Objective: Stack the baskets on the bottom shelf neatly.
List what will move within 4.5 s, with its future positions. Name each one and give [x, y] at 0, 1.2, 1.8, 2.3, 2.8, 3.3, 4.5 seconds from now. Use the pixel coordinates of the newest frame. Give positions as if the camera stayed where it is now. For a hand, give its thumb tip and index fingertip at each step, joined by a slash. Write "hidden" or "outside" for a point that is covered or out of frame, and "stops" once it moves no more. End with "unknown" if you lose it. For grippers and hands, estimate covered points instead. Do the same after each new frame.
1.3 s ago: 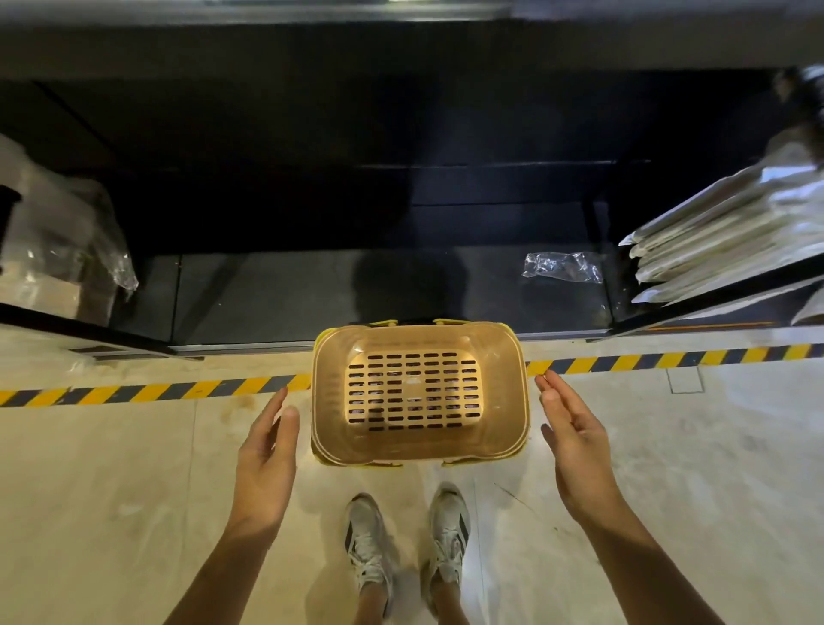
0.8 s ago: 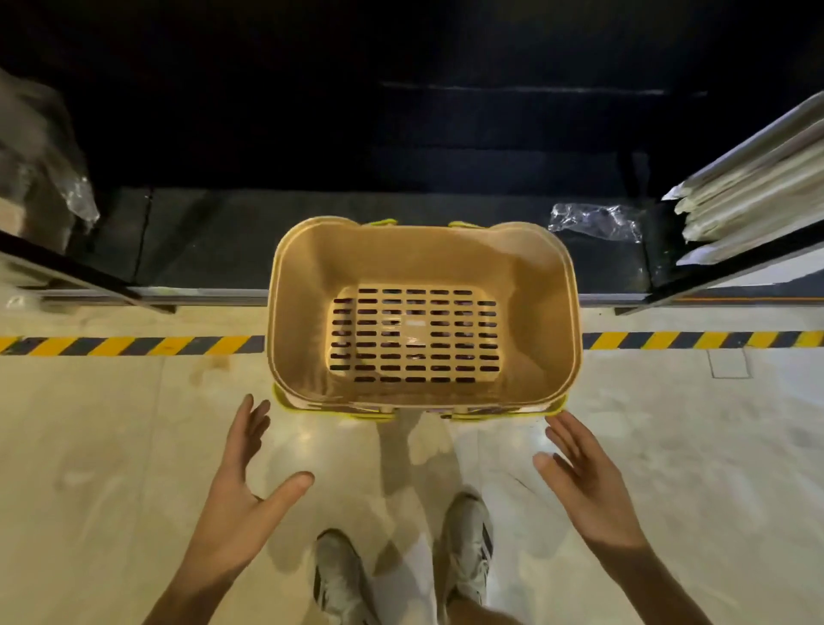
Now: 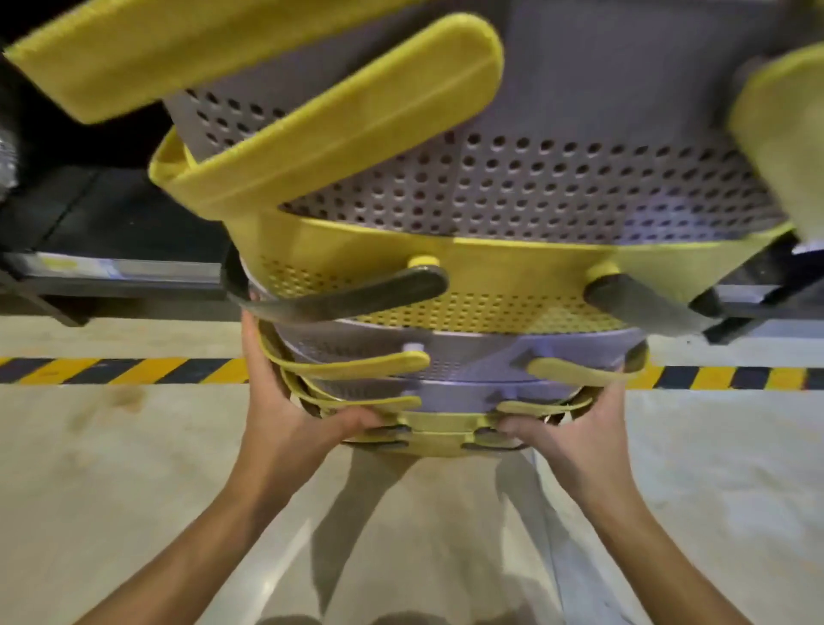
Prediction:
stack of plastic baskets topped by a brown one: [451, 277] [464, 155] [474, 3] outside outside outside outside
left hand: [382, 426]/[290, 304] [409, 311]/[310, 207] [424, 101]/[291, 0] outside [403, 46]/outside [403, 99]/[330, 25] [378, 113]/[309, 36]
right hand: [494, 438]/[557, 349] [509, 313]/[586, 231] [566, 91]/[644, 32] outside [493, 33]/outside [477, 88]/[553, 27] [505, 80]/[561, 59]

